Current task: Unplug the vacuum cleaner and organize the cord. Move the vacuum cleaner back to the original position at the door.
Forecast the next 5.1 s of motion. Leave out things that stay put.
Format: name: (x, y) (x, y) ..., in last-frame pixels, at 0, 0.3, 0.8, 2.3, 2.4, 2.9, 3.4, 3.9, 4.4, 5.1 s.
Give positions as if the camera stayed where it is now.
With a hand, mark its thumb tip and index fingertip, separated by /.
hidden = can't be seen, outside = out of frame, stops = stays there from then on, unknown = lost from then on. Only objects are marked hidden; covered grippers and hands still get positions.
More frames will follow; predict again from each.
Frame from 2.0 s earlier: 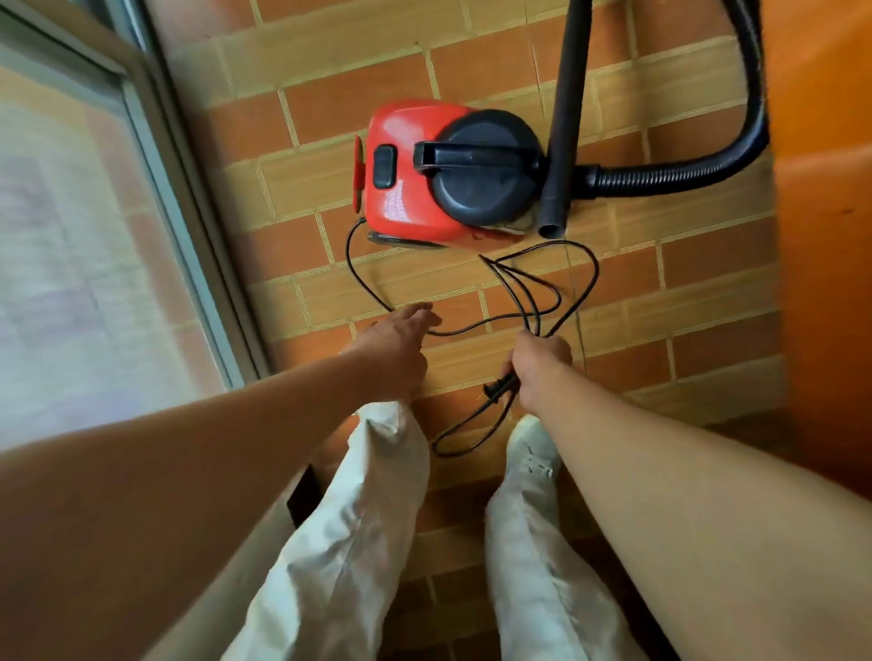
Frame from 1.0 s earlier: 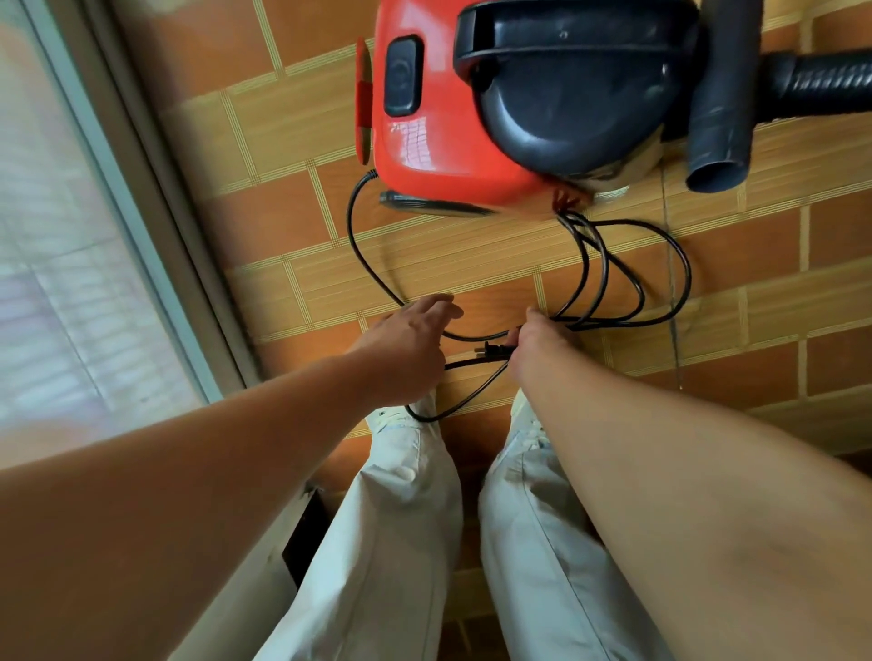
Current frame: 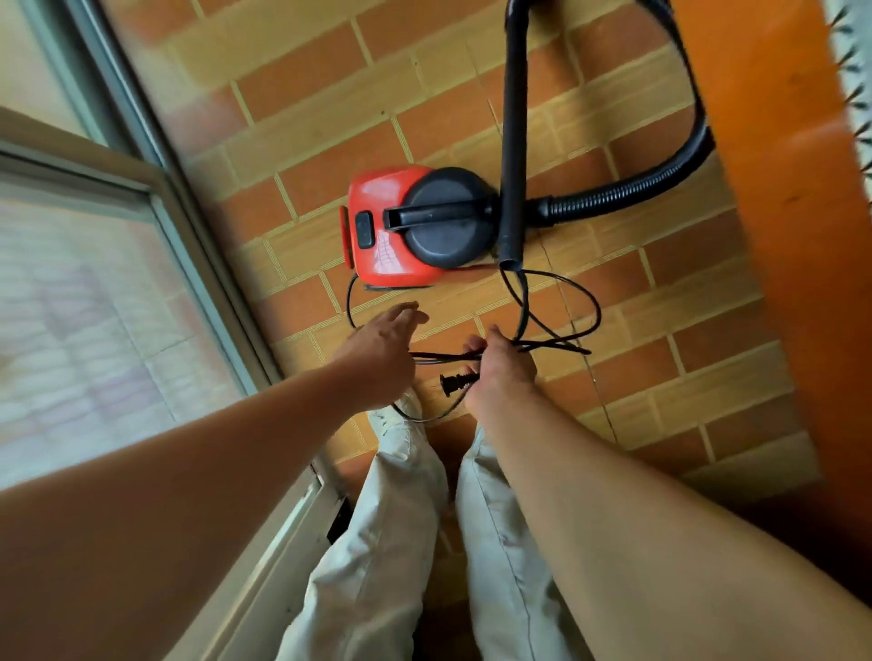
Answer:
red and black canister vacuum cleaner: (422, 225) (422, 225) (422, 225) (444, 232) (445, 233) (449, 244) (444, 244) (459, 238) (510, 176) hidden
black power cord with plug: (504, 341) (479, 312) (475, 268) (509, 233) (510, 237) (512, 249) (507, 251) (533, 242) (615, 142) hidden
black vacuum wand with hose: (514, 136) (514, 136) (514, 136) (514, 136) (514, 136) (514, 136) (515, 107) (496, 111) outside hidden
left hand: (390, 355)/(428, 310) (349, 286)/(394, 236) (366, 249)/(403, 195) (392, 244)/(441, 217) (401, 227)/(445, 203) (493, 168)/(554, 133) (520, 166)/(555, 158) (553, 131)/(574, 118) outside unknown
right hand: (486, 329)/(476, 338) (452, 283)/(443, 298) (447, 225)/(442, 246) (459, 195)/(469, 223) (462, 203)/(471, 228) (467, 207)/(478, 235) (466, 208)/(468, 228) (492, 203)/(491, 224) (525, 107)/(521, 162) unknown

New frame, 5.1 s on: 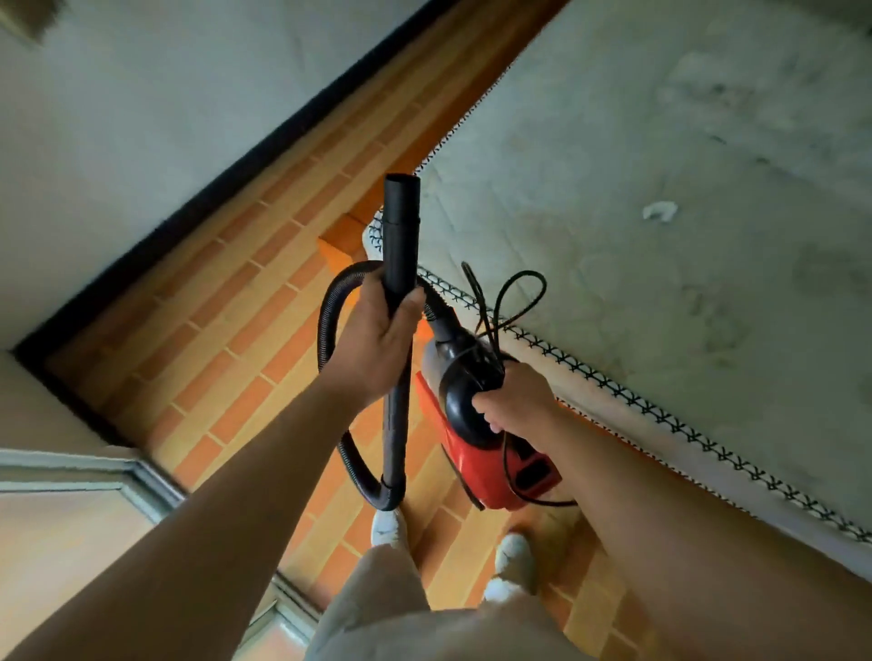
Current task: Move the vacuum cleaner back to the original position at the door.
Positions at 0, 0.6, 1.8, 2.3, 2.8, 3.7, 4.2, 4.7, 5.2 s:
red and black canister vacuum cleaner: (480, 420) (394, 331) (255, 158) (205, 71) outside outside outside outside outside
black power cord with plug: (501, 371) (413, 237) (260, 71) (227, 6) outside outside outside outside outside
black vacuum wand with hose: (398, 334) (304, 247) (188, 133) (176, 57) (208, 0) outside outside outside outside
left hand: (419, 292)/(415, 287) (268, 158)/(279, 175) (116, 7)/(147, 64) outside outside outside outside outside outside
right hand: (483, 406)/(482, 402) (385, 269)/(392, 267) (233, 92)/(237, 91) (201, 11)/(204, 13) outside outside outside outside outside

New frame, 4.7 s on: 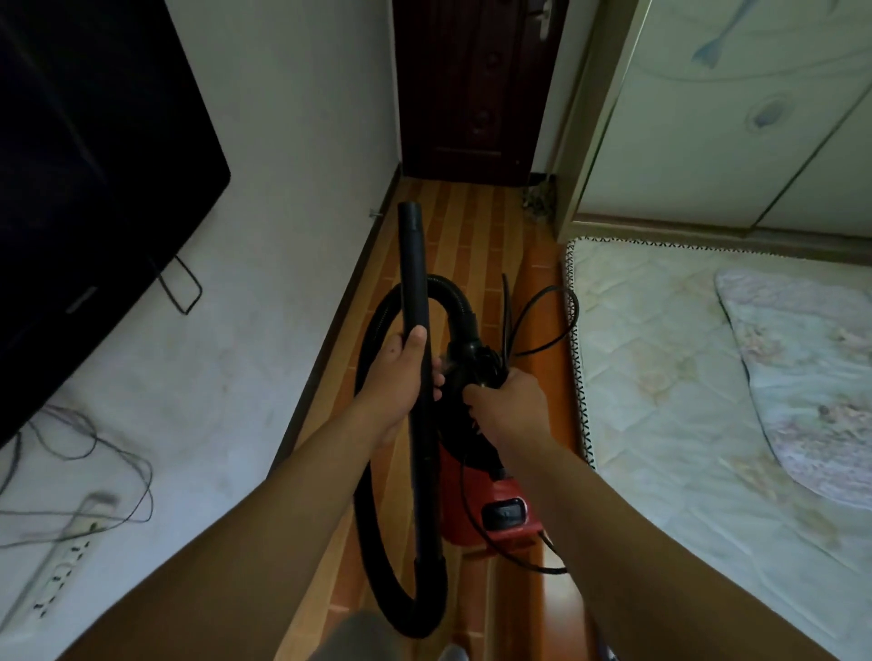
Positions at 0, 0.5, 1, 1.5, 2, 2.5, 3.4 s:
red and black canister vacuum cleaner: (485, 452) (477, 289) (485, 206) (488, 145) (476, 114) (484, 104) (480, 82)
black power cord with plug: (507, 384) (498, 246) (501, 173) (500, 119) (491, 94) (499, 86) (493, 73)
black vacuum wand with hose: (421, 395) (432, 253) (453, 176) (458, 121) (452, 92) (463, 76) (462, 63)
left hand: (418, 327)/(430, 344) (431, 203)/(439, 221) (454, 135)/(458, 154) (456, 85)/(462, 106) (452, 64)/(457, 80) (463, 53)/(468, 62) (462, 41)/(466, 63)
right hand: (464, 389)/(475, 381) (471, 251)/(477, 252) (480, 176)/(486, 176) (481, 122)/(485, 123) (475, 94)/(480, 98) (485, 85)/(488, 91) (481, 74)/(486, 77)

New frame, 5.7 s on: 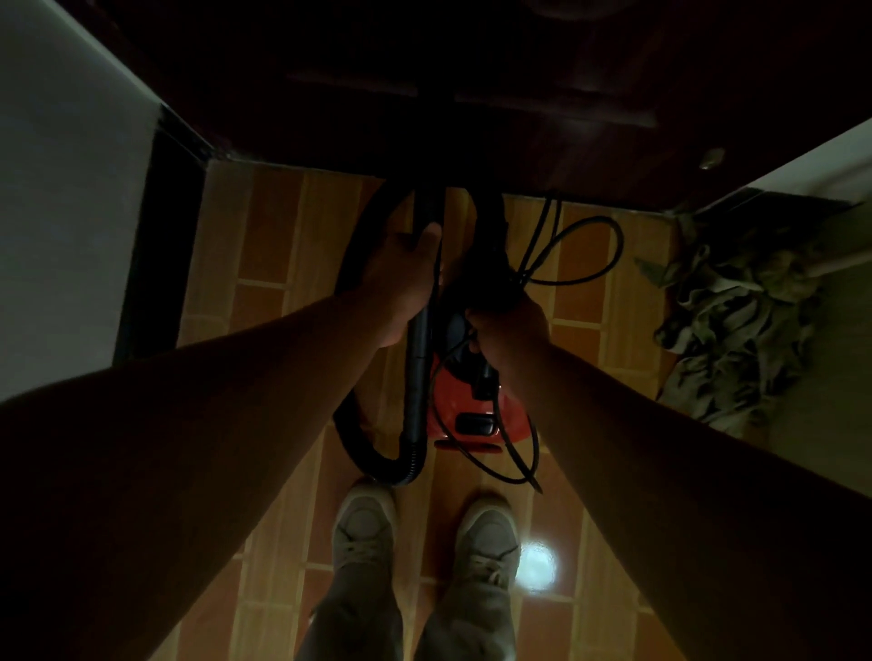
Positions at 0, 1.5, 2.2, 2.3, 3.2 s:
black power cord with plug: (515, 313) (533, 310) (547, 335) (550, 339) (591, 383)
black vacuum wand with hose: (424, 293) (441, 261) (439, 274) (441, 274) (440, 285)
left hand: (430, 226)/(443, 248) (458, 244)/(427, 233) (447, 269)/(434, 256) (451, 280)/(440, 266) (468, 329)/(459, 310)
right hand: (462, 306)/(473, 303) (482, 298)/(510, 310) (533, 322)/(536, 319) (537, 327)/(542, 323) (583, 389)/(580, 387)

